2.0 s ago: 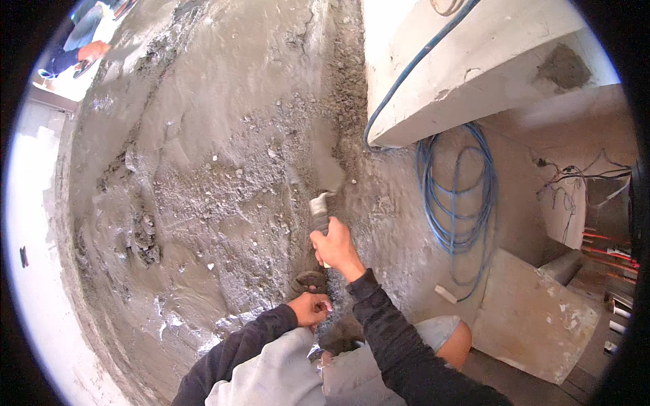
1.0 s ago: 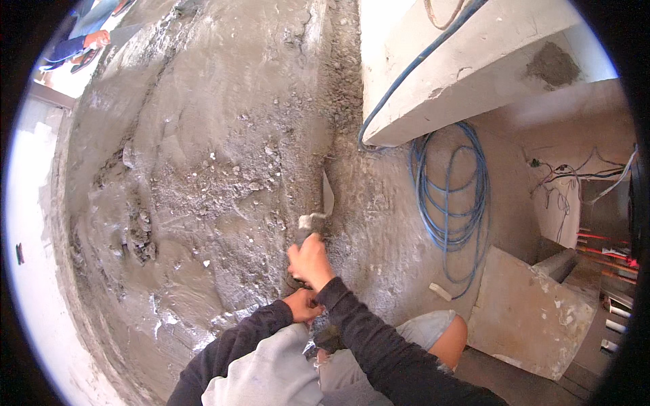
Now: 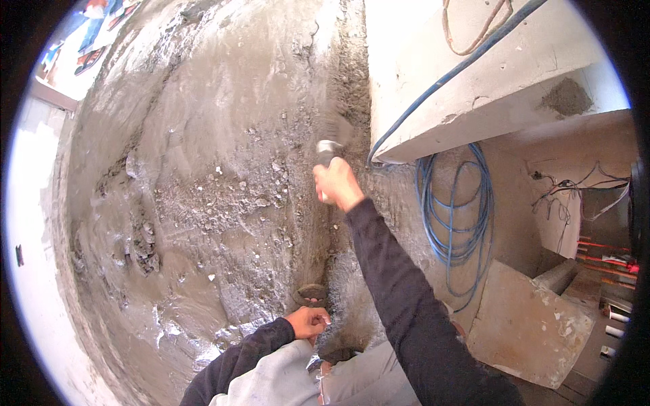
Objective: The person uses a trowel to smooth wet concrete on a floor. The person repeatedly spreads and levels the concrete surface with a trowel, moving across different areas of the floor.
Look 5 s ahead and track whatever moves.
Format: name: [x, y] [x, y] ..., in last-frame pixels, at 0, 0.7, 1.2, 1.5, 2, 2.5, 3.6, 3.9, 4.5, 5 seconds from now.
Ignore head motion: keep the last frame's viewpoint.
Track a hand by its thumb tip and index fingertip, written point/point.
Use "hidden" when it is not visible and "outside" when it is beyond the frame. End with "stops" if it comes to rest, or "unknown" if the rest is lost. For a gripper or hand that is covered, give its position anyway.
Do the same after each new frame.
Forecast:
metal trowel with dark taped handle: [331, 144] [338, 118] [375, 129] [372, 114] [372, 97] [297, 104] [347, 86] [315, 122] [347, 88] [337, 104]
left hand: [323, 327]/[328, 323] [320, 331]/[326, 323] [319, 333]/[325, 325] [317, 333]/[323, 325] [302, 340]/[304, 331] [272, 344]/[273, 337] [254, 357]/[255, 352] [257, 344]/[258, 336] [265, 337]/[266, 329] [260, 340]/[261, 333]
right hand: [317, 171]/[321, 180] [327, 149]/[338, 150] [352, 147]/[348, 153] [348, 132]/[347, 139] [346, 114]/[348, 123] [298, 133]/[308, 138] [333, 108]/[339, 107] [323, 152]/[330, 135] [345, 114]/[356, 105] [345, 131]/[351, 113]

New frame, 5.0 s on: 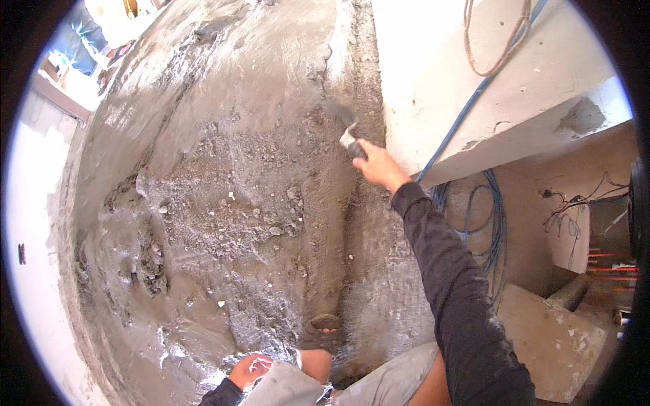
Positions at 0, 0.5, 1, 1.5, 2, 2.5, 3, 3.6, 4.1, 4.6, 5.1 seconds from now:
metal trowel with dark taped handle: [347, 132] [338, 223] [330, 249] [309, 164] [288, 213] [297, 246] [304, 260] [342, 288] [326, 236] [374, 222] [359, 267]
left hand: [267, 369]/[269, 362] [277, 348]/[278, 340] [278, 350]/[279, 341] [270, 351]/[272, 341] [289, 343]/[291, 334] [313, 328]/[314, 324] [317, 307]/[318, 302] [348, 361]/[349, 357] [337, 356]/[344, 349] [330, 353]/[335, 346] [339, 356]/[342, 348]
right hand: [356, 160]/[361, 140] [355, 253]/[354, 225] [350, 277]/[349, 249] [312, 195]/[321, 185] [298, 249]/[305, 222] [310, 284]/[316, 258] [321, 296]/[323, 271] [351, 322]/[359, 301] [351, 268]/[358, 256] [405, 229]/[411, 209] [376, 260]/[385, 244]

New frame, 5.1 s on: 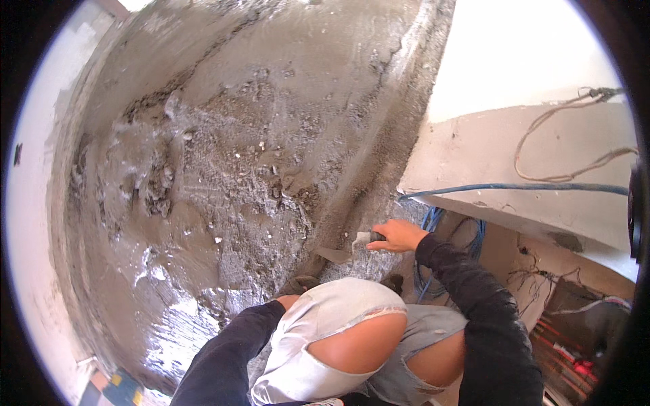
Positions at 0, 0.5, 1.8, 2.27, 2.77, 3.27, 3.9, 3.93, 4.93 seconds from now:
metal trowel with dark taped handle: [352, 246] [357, 193] [350, 189] [250, 264] [247, 355] [259, 297] [260, 338] [261, 336] [265, 304]
left hand: [306, 314]/[310, 307] [302, 312]/[302, 304] [389, 355]/[385, 344] [375, 331]/[369, 323] outside/[324, 404] [358, 397]/[338, 385] outside outside outside
right hand: [370, 246]/[380, 234] [380, 198]/[390, 194] [377, 189]/[390, 186] [273, 268]/[278, 259] [259, 353]/[263, 339] [273, 299]/[279, 287] [271, 338]/[277, 326] [273, 335]/[278, 323] [276, 302]/[277, 289]

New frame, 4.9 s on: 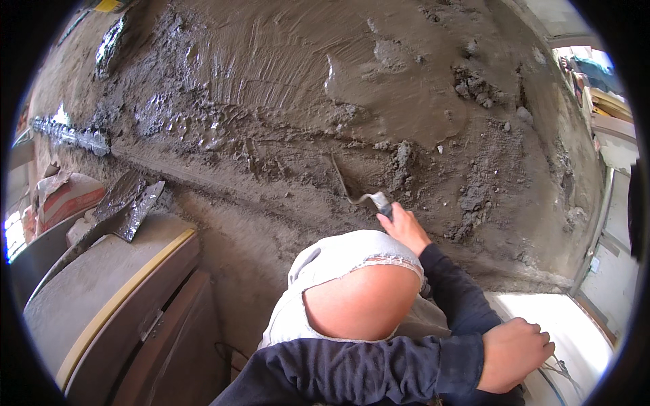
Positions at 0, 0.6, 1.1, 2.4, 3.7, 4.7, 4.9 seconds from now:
metal trowel with dark taped handle: [364, 197] [405, 213] [424, 205] [411, 273] [351, 269] [350, 245] [344, 243]
left hand: [520, 370]/[535, 353] [489, 400]/[487, 392] [466, 367]/[462, 359] [439, 383]/[445, 366] [437, 388]/[442, 372] [443, 379]/[445, 367] [445, 376]/[445, 366]
right hand: [381, 215]/[393, 214] [426, 232]/[436, 232] [438, 221]/[449, 217] [432, 280]/[440, 268] [373, 276]/[381, 263] [372, 252]/[381, 240] [367, 248]/[376, 237]

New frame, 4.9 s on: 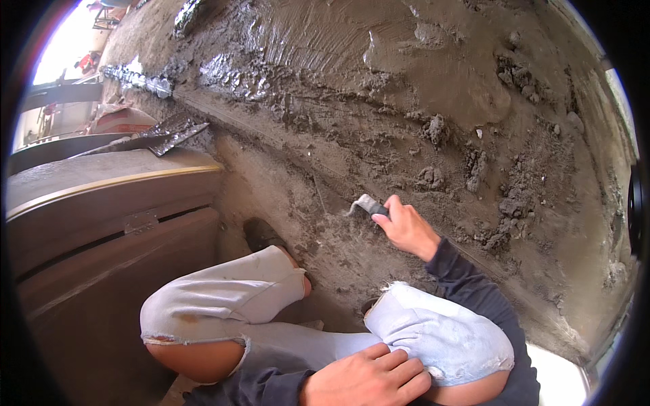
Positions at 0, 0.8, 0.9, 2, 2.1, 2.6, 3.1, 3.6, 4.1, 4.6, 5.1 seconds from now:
metal trowel with dark taped handle: [351, 207] [404, 111] [370, 118] [244, 137] [259, 144] [281, 159] [349, 193] [355, 188] [389, 103] [356, 212] [427, 219]
left hand: [410, 399]/[417, 383] [364, 188]/[354, 180] [385, 162]/[390, 179] [255, 158]/[247, 165] [270, 167]/[261, 172] [302, 188]/[294, 182] [345, 218]/[340, 206] [346, 225]/[341, 204] [405, 145]/[409, 132] [335, 254]/[339, 250] [339, 226]/[343, 218]
right hand: [375, 218]/[389, 211] [407, 188]/[407, 165] [380, 194]/[387, 161] [462, 244]/[464, 236] [465, 245]/[467, 237] [473, 252]/[475, 242] [476, 258]/[477, 248] [469, 255]/[471, 246] [398, 161]/[411, 156] [382, 229]/[397, 222] [436, 244]/[450, 248]

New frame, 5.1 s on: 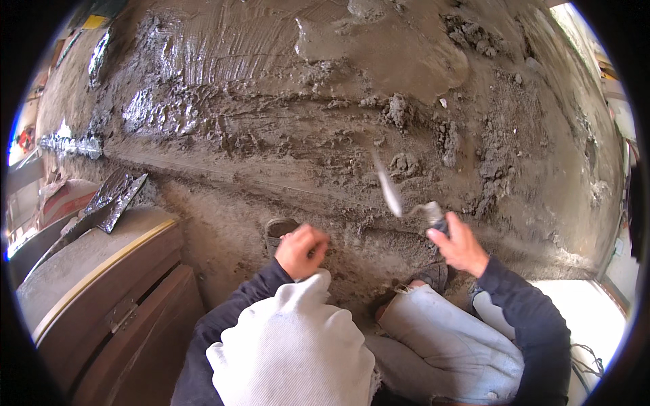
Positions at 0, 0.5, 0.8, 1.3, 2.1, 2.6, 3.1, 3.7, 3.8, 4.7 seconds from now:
metal trowel with dark taped handle: [411, 208] [406, 274] [373, 250] [408, 247] [402, 255] [449, 257] [492, 270] [486, 234] [486, 239] [506, 241]
thin guide string: [315, 194] [326, 197] [333, 187] [341, 192] [359, 198] [365, 199] [369, 196] [402, 202] [412, 213] [412, 231]
left hand: [321, 244]/[324, 236] [304, 195]/[307, 191] [300, 184]/[305, 179] [298, 187]/[305, 182] [298, 188]/[303, 183] [297, 188]/[302, 183] [299, 192]/[303, 188] [379, 207]/[382, 205] [392, 211]/[394, 208] [386, 228]/[391, 225]
right hand: [429, 233]/[443, 230] [439, 282]/[449, 265] [401, 273]/[412, 263] [425, 270]/[435, 264] [421, 279]/[430, 270] [457, 281]/[465, 281] [485, 294]/[484, 295] [487, 259]/[484, 265] [486, 263]/[484, 268] [504, 261]/[508, 269]

